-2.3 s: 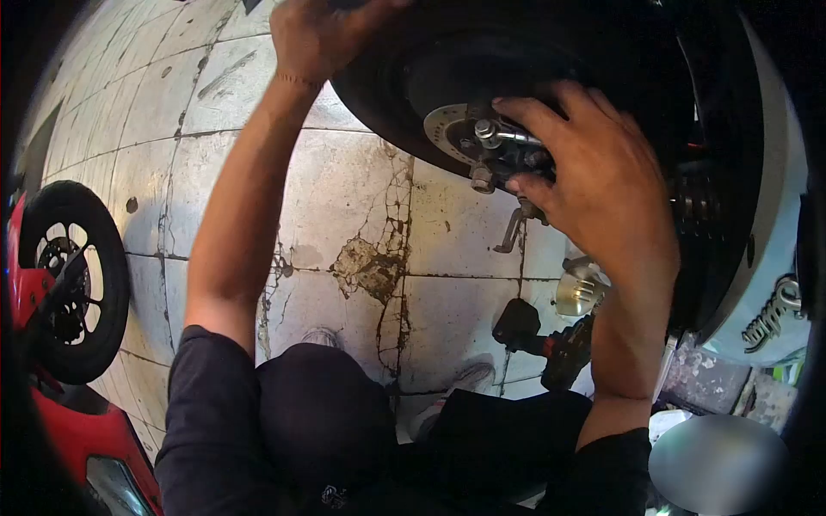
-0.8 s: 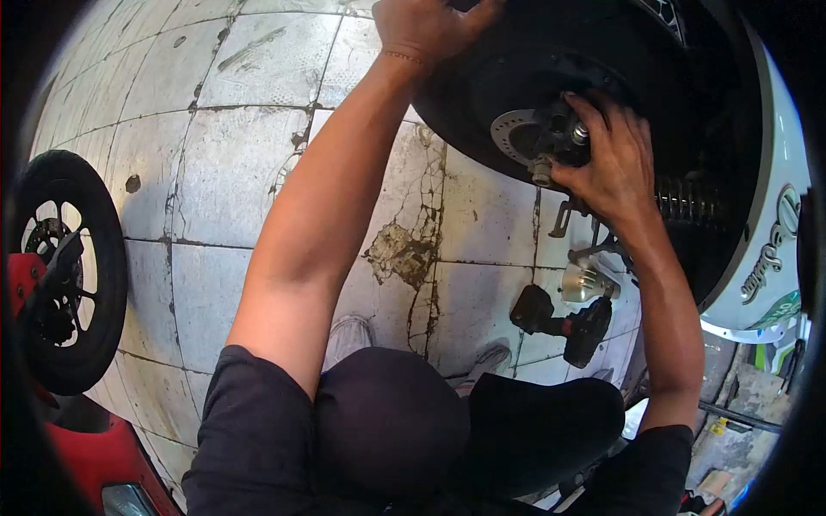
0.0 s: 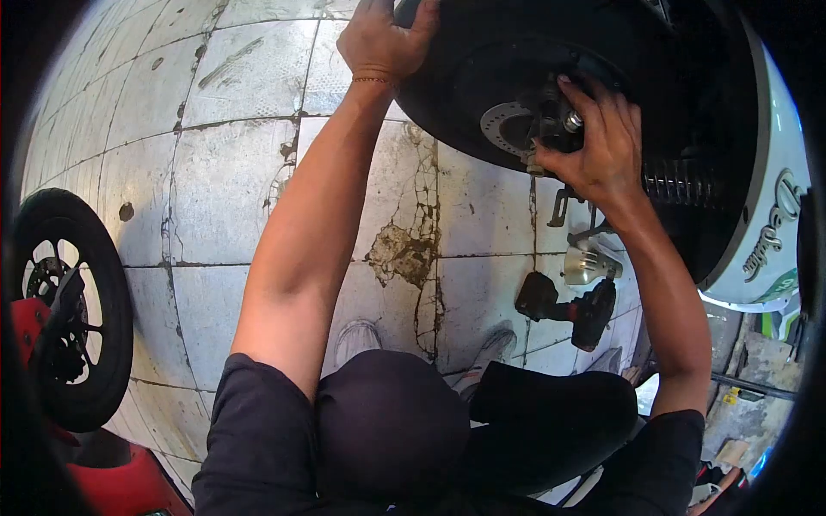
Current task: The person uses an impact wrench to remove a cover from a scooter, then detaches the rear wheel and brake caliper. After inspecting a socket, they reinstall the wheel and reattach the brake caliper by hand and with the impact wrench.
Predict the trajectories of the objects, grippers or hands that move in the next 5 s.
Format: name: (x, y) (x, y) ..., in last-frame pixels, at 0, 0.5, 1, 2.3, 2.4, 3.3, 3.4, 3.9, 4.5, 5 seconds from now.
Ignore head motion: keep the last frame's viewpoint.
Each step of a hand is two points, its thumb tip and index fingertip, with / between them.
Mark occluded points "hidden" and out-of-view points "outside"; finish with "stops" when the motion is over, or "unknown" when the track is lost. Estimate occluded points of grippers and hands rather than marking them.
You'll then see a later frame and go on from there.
black brake caliper: (559, 123) (559, 126) (554, 191) (563, 212) (563, 212) (568, 203) (563, 203) (573, 213) stops
small metal bolt: hidden hidden hidden hidden hidden (519, 357) (508, 349) (507, 308) (508, 306) hidden
left hand: outside outside (418, 122)/(428, 147) (581, 215)/(582, 201) (549, 189)/(558, 158) (573, 223)/(567, 157) (574, 214)/(559, 157) (588, 188)/(576, 181) (588, 199)/(575, 170) (587, 201)/(570, 170)
right hand: (551, 140)/(562, 76) (548, 141)/(566, 83) (553, 220)/(562, 170) (555, 322)/(554, 322) (579, 295)/(572, 290) (520, 355)/(521, 347) (508, 351)/(506, 341) (505, 314)/(502, 301) (505, 309)/(503, 299) (544, 281)/(568, 249)

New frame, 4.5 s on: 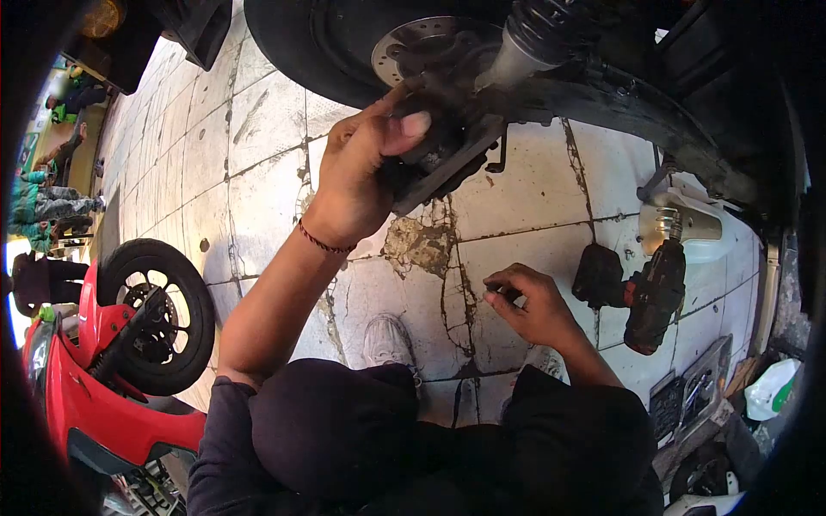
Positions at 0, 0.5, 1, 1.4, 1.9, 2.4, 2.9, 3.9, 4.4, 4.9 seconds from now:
black brake caliper: (439, 146) (444, 149) (435, 148) (426, 152) (432, 177) (411, 185) (466, 191) (518, 199) stops
left hand: (412, 112)/(444, 84) (414, 115)/(439, 87) (403, 111)/(440, 86) (378, 115)/(443, 96) (454, 202)/(396, 81) (386, 217)/(362, 105) (387, 144)/(401, 89) (442, 129)/(513, 110) (443, 131)/(513, 115) (454, 133)/(511, 124)
right hand: (492, 294)/(491, 282) (482, 252)/(486, 196) (480, 237)/(485, 178) (492, 283)/(491, 247) (520, 233)/(525, 151) (455, 130)/(442, 128) (535, 146)/(476, 133) (578, 247)/(598, 183) (552, 239)/(587, 185) (575, 239)/(579, 185)

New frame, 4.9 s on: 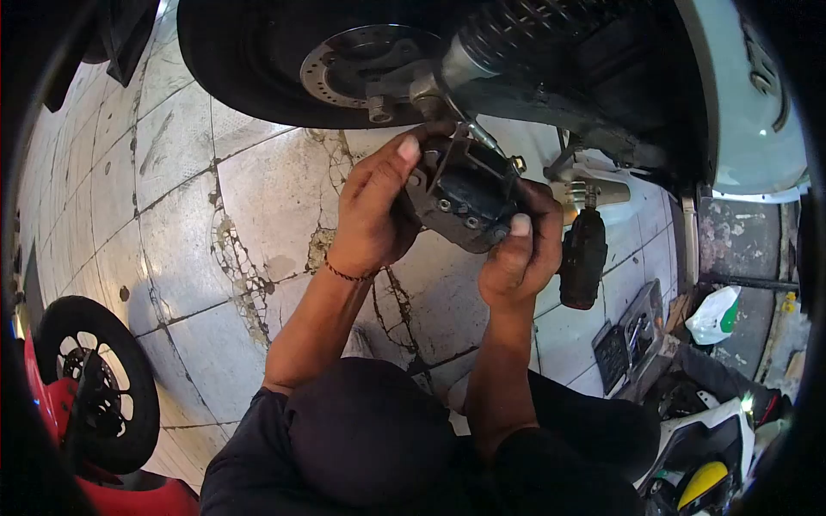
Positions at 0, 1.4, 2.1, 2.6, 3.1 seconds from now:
black brake caliper: (465, 196) (467, 186) (468, 187) (424, 188) (358, 164)
left hand: (408, 137)/(452, 125) (410, 124)/(454, 119) (426, 121)/(456, 123) (369, 115)/(422, 118) (333, 110)/(379, 116)
right hand: (524, 220)/(516, 174) (515, 196)/(515, 171) (514, 186)/(510, 159) (738, 286)/(742, 212) unknown

